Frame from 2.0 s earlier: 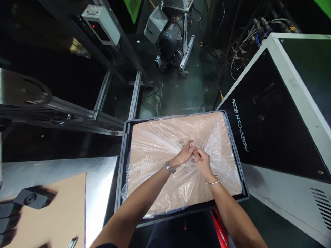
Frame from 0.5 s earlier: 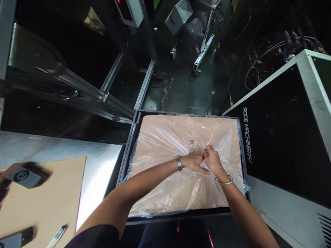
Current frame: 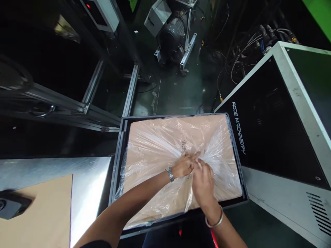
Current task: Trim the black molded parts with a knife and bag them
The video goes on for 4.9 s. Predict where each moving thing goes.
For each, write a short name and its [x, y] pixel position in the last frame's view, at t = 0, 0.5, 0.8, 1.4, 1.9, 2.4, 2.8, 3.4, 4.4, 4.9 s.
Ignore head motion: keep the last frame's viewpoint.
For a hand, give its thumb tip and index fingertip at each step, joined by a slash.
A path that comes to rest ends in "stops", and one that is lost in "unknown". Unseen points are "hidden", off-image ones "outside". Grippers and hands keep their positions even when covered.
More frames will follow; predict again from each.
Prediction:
left hand: [198, 163]/[201, 155] [199, 162]/[191, 168] [194, 168]/[193, 168] [193, 165]/[198, 163] [194, 162]/[195, 163] [195, 154]/[194, 160] [192, 170]/[193, 170] unknown
right hand: [196, 170]/[192, 160] [198, 163]/[196, 167] [189, 173]/[186, 170] [195, 165]/[193, 164] [195, 164]/[193, 159] [196, 164]/[193, 169] [198, 161]/[197, 165] [194, 173]/[195, 164] [197, 168]/[196, 163] [195, 170]/[191, 169]

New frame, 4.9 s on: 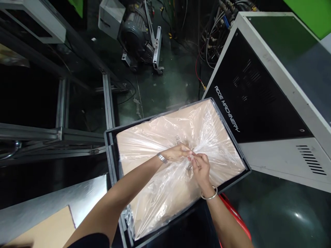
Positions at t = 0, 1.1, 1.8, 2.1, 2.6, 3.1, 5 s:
clear plastic liner bag: [179, 164] [179, 163] [180, 163] [179, 163] [181, 164] [182, 165] [179, 143]
left hand: [193, 154]/[191, 159] [190, 159]/[192, 161] [183, 162]/[186, 157] [184, 162]/[187, 161] [192, 152]/[189, 158] [190, 160]/[194, 161] [190, 154]/[189, 151]

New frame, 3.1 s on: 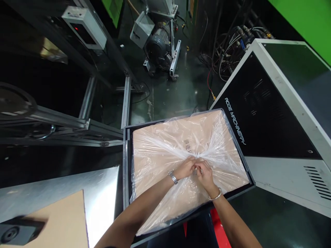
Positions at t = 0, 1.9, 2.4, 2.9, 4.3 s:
clear plastic liner bag: [188, 169] [187, 147] [178, 153] [84, 196] hidden
black molded part: hidden outside outside outside [16, 229]
left hand: [197, 165]/[200, 166] [197, 159]/[195, 156] [192, 164]/[189, 161] outside/[30, 247] outside

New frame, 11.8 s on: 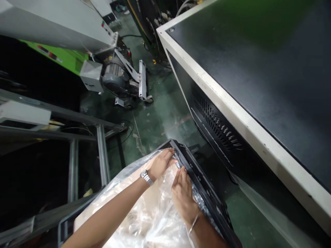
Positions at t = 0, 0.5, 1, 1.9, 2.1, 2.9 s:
clear plastic liner bag: [145, 214] [144, 233] [144, 234] [138, 237] [140, 237] [137, 242]
left hand: [177, 161]/[177, 156] [177, 156]/[177, 154] [175, 153]/[171, 141] [175, 157]/[176, 148] [178, 163]/[180, 153] [183, 167]/[180, 155]
right hand: [180, 183]/[180, 170] [180, 181]/[179, 169] [175, 191]/[179, 173] [176, 188]/[180, 171] [176, 188]/[181, 171] [185, 209]/[188, 188]

